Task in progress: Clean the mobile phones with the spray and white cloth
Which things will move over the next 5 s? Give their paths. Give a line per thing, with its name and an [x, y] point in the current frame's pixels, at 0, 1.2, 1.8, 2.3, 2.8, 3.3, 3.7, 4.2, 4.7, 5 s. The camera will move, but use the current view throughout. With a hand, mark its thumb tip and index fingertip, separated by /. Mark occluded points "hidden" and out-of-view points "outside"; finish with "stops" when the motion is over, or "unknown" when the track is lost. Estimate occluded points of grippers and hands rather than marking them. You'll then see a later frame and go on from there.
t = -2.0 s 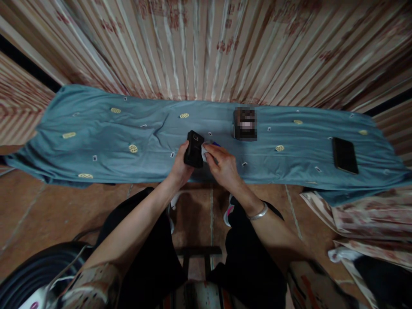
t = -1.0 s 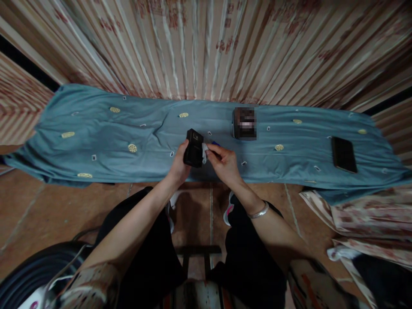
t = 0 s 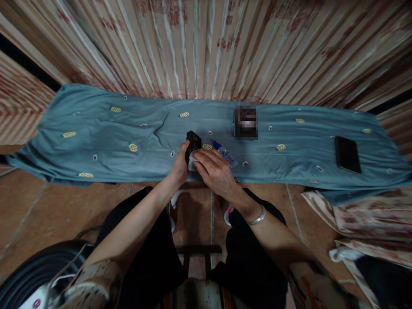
black flip phone: [192, 145] [204, 159] [204, 158] [203, 158] [199, 152] [191, 145] [193, 146] [187, 143] stops
small white cloth: [192, 160] [209, 147] [215, 149] [214, 149] [211, 149] [201, 157] [205, 154] [198, 159] stops
left hand: [187, 139]/[191, 145] [206, 149]/[210, 154] [205, 149]/[206, 157] [204, 149]/[207, 155] [195, 141]/[200, 148] [184, 133]/[189, 145] [187, 134]/[192, 144] [179, 131]/[185, 141] [178, 133]/[185, 142] [179, 134]/[187, 141]
right hand: [196, 161]/[187, 156] [211, 148]/[203, 140] [216, 147]/[209, 145] [216, 146]/[209, 144] [212, 148]/[205, 145] [201, 156]/[197, 157] [204, 152]/[201, 152] [196, 157]/[195, 157] [194, 161]/[194, 158] [199, 162]/[193, 156]

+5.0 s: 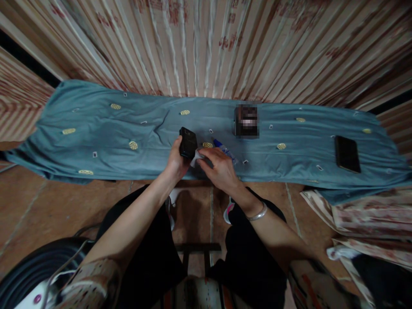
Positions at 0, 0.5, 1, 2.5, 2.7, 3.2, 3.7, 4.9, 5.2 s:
black flip phone: [188, 143] [192, 143] [188, 142] [192, 140] [193, 140] [195, 140] [197, 147] [190, 145] [189, 143]
small white cloth: [195, 158] [192, 155] [195, 155] [196, 154] [198, 153] [202, 151] [208, 148] [199, 155] [197, 155]
left hand: [179, 132]/[187, 139] [188, 137]/[191, 144] [183, 132]/[190, 138] [194, 134]/[192, 138] [198, 137]/[192, 138] [205, 140]/[198, 143] [191, 134]/[198, 139] [188, 133]/[195, 140] [183, 135]/[193, 137]
right hand: [199, 160]/[194, 154] [193, 158]/[187, 154] [198, 157]/[191, 153] [198, 156]/[193, 146] [198, 155]/[195, 146] [202, 152]/[199, 148] [208, 148]/[204, 145] [195, 161]/[193, 150] [195, 159]/[193, 149]

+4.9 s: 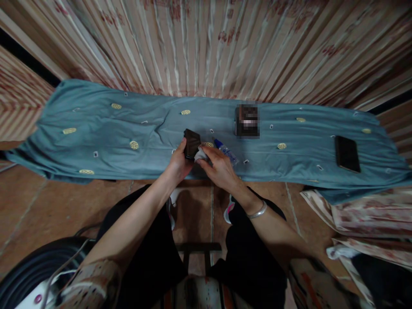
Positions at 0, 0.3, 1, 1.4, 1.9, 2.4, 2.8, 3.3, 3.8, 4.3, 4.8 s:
black flip phone: [191, 144] [190, 143] [208, 145] [216, 153] [212, 157] [211, 155] [208, 154] [210, 152] [200, 143] [208, 149] [205, 151]
small white cloth: [200, 154] [198, 154] [241, 130] [245, 128] [227, 128] [222, 131] [211, 136] [223, 129] [210, 133] [226, 129] [208, 137]
left hand: [188, 132]/[196, 140] [184, 134]/[194, 137] [197, 146]/[205, 153] [204, 154]/[214, 162] [200, 156]/[213, 161] [198, 155]/[213, 159] [200, 152]/[211, 156] [202, 150]/[211, 158] [192, 144]/[202, 148] [201, 148]/[209, 156] [200, 148]/[207, 159]
right hand: [196, 161]/[193, 149] [196, 159]/[194, 149] [241, 130]/[234, 132] [245, 130]/[239, 127] [224, 140]/[220, 127] [225, 139]/[217, 129] [215, 148]/[205, 137] [224, 137]/[218, 129] [213, 142]/[205, 134] [226, 138]/[220, 129] [210, 150]/[201, 138]

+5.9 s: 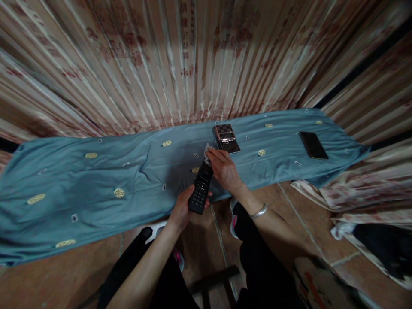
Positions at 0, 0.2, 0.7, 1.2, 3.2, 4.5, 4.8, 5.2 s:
black flip phone: [203, 183] [200, 180] [192, 174] [196, 179] [195, 181] [190, 173] [193, 174] [190, 171]
small white cloth: [208, 154] [209, 152] [199, 162] [193, 169] [192, 173] [194, 174] stops
left hand: [198, 182]/[205, 192] [195, 181]/[204, 189] [183, 176]/[196, 178] [186, 175]/[196, 183] [182, 174]/[197, 182] [178, 173]/[193, 180] [184, 174]/[194, 184] [185, 174]/[192, 182]
right hand: [211, 161]/[202, 153] [213, 160]/[204, 153] [204, 171]/[195, 165] [200, 178]/[188, 172] [199, 182]/[186, 176] stops

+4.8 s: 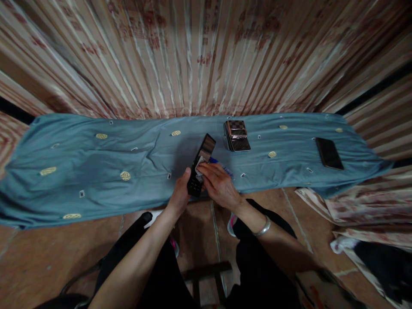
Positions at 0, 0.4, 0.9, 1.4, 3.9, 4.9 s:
black flip phone: [200, 166] [198, 163] [196, 163] [189, 159] [198, 166] [192, 160]
small white cloth: [200, 166] [202, 167] [204, 169] [198, 179] [198, 161] [198, 171]
left hand: [191, 165]/[200, 176] [192, 164]/[198, 174] [189, 168]/[193, 171] [182, 163]/[189, 165] [186, 162]/[200, 169] [184, 163]/[192, 164]

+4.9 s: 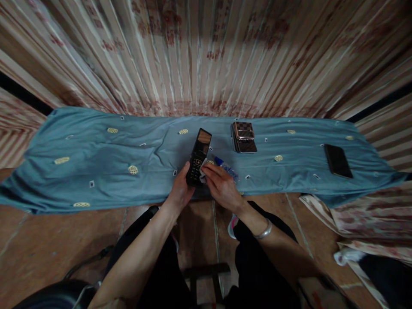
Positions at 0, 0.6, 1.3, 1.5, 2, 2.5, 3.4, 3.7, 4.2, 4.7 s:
black flip phone: [198, 158] [194, 157] [194, 156] [200, 158] [198, 157] [200, 156] [209, 161] stops
small white cloth: [203, 169] [195, 180] [196, 180] [195, 181] [198, 179] [195, 177] [201, 167] [201, 165] [205, 165] [205, 165]
left hand: [190, 161]/[198, 162] [189, 161]/[195, 166] [189, 160]/[194, 164] [193, 163]/[197, 170] [192, 163]/[197, 167] [194, 162]/[199, 167] [194, 160]/[205, 161] [193, 158]/[206, 159] [191, 157]/[207, 157] [194, 159]/[209, 161]
right hand: [208, 176]/[196, 170] [198, 184]/[189, 179] [199, 184]/[192, 179] [198, 186]/[189, 180] [200, 185]/[192, 180] [197, 184]/[187, 176] [205, 174]/[193, 163] [206, 174]/[194, 161] [208, 172]/[198, 160] [208, 172]/[199, 159]

